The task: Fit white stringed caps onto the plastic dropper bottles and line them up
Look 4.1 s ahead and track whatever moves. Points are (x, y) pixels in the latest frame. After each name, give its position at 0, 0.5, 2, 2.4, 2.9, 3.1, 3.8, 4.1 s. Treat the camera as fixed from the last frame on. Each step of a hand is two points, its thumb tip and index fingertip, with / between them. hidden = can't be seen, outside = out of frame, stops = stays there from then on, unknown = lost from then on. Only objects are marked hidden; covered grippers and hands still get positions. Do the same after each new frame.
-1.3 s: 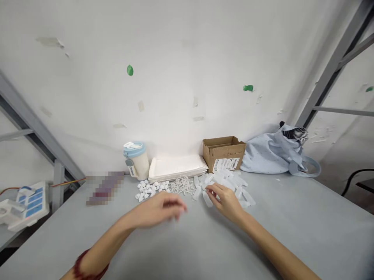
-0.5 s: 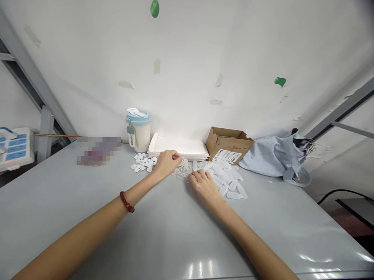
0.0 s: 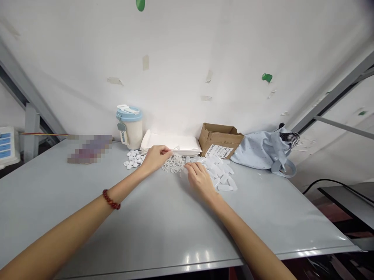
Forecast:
translucent plastic dropper bottle: (185, 169) (181, 180) (174, 187) (174, 189) (173, 191) (173, 192) (174, 195) (170, 196)
white stringed cap: (174, 150) (156, 173) (165, 182) (168, 184) (168, 188) (168, 189) (171, 184) (171, 185)
left hand: (173, 152)/(172, 155) (157, 173)/(159, 175) (160, 183)/(164, 184) (161, 188)/(165, 187) (169, 190)/(169, 195) (169, 192)/(169, 197) (170, 201)/(172, 184) (164, 198)/(175, 185)
right hand: (191, 171)/(183, 167) (179, 183)/(186, 182) (175, 191)/(173, 181) (174, 193)/(169, 185) (172, 194)/(169, 187) (171, 196)/(168, 187) (176, 191)/(167, 188) (174, 188)/(167, 188)

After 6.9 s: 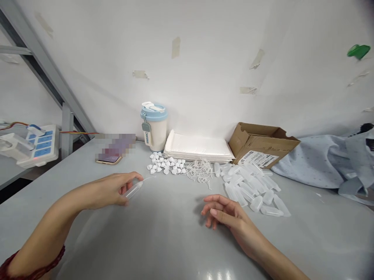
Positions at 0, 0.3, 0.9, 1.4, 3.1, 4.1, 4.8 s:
smartphone with purple screen: (116, 149) (116, 149) (116, 149) (116, 149) (106, 144) (87, 121) (88, 123)
left hand: (127, 199)/(140, 184) (133, 201)/(145, 183) (139, 198)/(141, 184) (141, 195)/(141, 178) (125, 139)/(113, 144) (109, 124)/(70, 122) (134, 135)/(127, 126)
right hand: (210, 208)/(203, 202) (210, 209)/(204, 203) (209, 208)/(202, 203) (210, 209)/(203, 205) (214, 205)/(206, 201) (216, 199)/(208, 197) (232, 185)/(227, 182)

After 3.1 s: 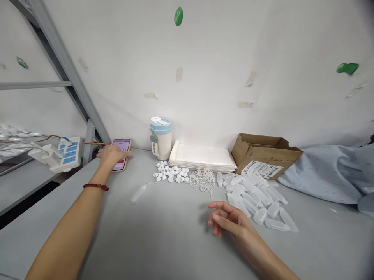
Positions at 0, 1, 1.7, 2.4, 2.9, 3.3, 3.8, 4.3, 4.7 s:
translucent plastic dropper bottle: hidden hidden hidden hidden (227, 199) (221, 203) (211, 219) (212, 222) (209, 221)
white stringed cap: hidden hidden hidden hidden (194, 172) (191, 194) (201, 212) (202, 213) (200, 215)
smartphone with purple screen: (120, 153) (106, 133) stops
left hand: (135, 148)/(125, 153) (123, 135)/(92, 134) (144, 146)/(138, 138) (189, 180)/(192, 180) (195, 172)/(194, 174) (190, 188)/(190, 186) (204, 207)/(203, 209) (205, 208)/(204, 212) (203, 204)/(206, 216)
right hand: (212, 212)/(206, 209) (216, 207)/(209, 205) (231, 194)/(227, 191) (238, 198)/(233, 193) (231, 204)/(229, 200) (223, 206)/(219, 196) (212, 223)/(207, 207) (210, 227)/(202, 210) (210, 226)/(202, 211)

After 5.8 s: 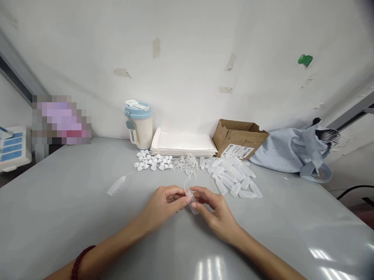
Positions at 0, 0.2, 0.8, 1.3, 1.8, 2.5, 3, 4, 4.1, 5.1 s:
translucent plastic dropper bottle: (192, 205) (191, 203) (194, 201) (188, 201) (177, 199) (123, 186) stops
white stringed cap: (189, 194) (187, 194) (193, 187) (191, 189) (181, 188) (130, 178) stops
left hand: (192, 196)/(191, 204) (190, 194)/(192, 199) (192, 212)/(196, 187) (180, 203)/(193, 190) (172, 204)/(184, 190) (116, 195)/(132, 181) (114, 196)/(132, 179) (114, 195)/(130, 177) (113, 197)/(132, 176) (121, 200)/(129, 166)
right hand: (193, 203)/(186, 191) (193, 202)/(184, 192) (197, 196)/(186, 192) (189, 202)/(187, 192) (187, 206)/(181, 194) (190, 199)/(185, 193) (190, 198)/(185, 193) (190, 197)/(186, 193) (190, 197)/(186, 193) (199, 186)/(196, 182)

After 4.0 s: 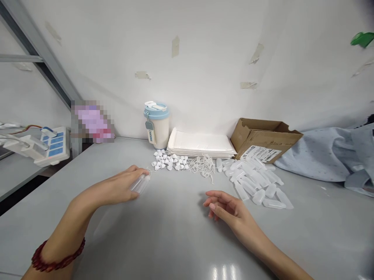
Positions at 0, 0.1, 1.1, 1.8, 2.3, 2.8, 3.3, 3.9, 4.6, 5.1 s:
translucent plastic dropper bottle: hidden hidden hidden hidden (239, 187) (233, 187) (218, 196) (219, 200) (219, 206) (220, 205)
white stringed cap: hidden hidden hidden hidden (209, 172) (203, 169) (214, 192) (215, 191) stops
left hand: (135, 192)/(148, 176) (134, 193)/(150, 174) (141, 198)/(147, 165) (200, 177)/(201, 175) (211, 171)/(208, 175) (204, 165)/(201, 170) (210, 196)/(219, 198) (210, 196)/(219, 199) (210, 205)/(225, 211) (207, 196)/(218, 193)
right hand: (210, 202)/(204, 196) (209, 202)/(204, 196) (219, 191)/(215, 185) (237, 184)/(232, 179) (241, 189)/(239, 185) (233, 189)/(230, 182) (216, 202)/(215, 188) (217, 206)/(212, 191) (216, 205)/(215, 194) (218, 203)/(216, 194)

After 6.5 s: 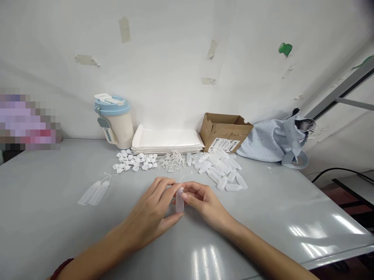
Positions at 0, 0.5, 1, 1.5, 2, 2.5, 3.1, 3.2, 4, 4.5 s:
translucent plastic dropper bottle: (179, 201) (157, 200) (114, 195) (109, 196) stops
white stringed cap: (181, 188) (161, 186) (120, 182) (115, 184) stops
white stringed cap: hidden hidden hidden hidden hidden hidden hidden hidden (166, 176) (170, 183)
left hand: (177, 206)/(184, 188) (155, 207)/(163, 190) (114, 204)/(124, 185) (106, 203)/(119, 186) (105, 203)/(117, 186) (107, 204)/(118, 183) (130, 182)/(133, 169) (141, 180)/(144, 171) (163, 178)/(166, 180) (166, 189)/(173, 191)
right hand: (181, 194)/(175, 191) (175, 209)/(170, 193) (175, 200)/(172, 191) (175, 201)/(172, 192) (175, 200)/(172, 192) (175, 200)/(171, 192) (195, 175)/(193, 169) (200, 173)/(197, 166) (212, 173)/(201, 168) (201, 174)/(193, 172)

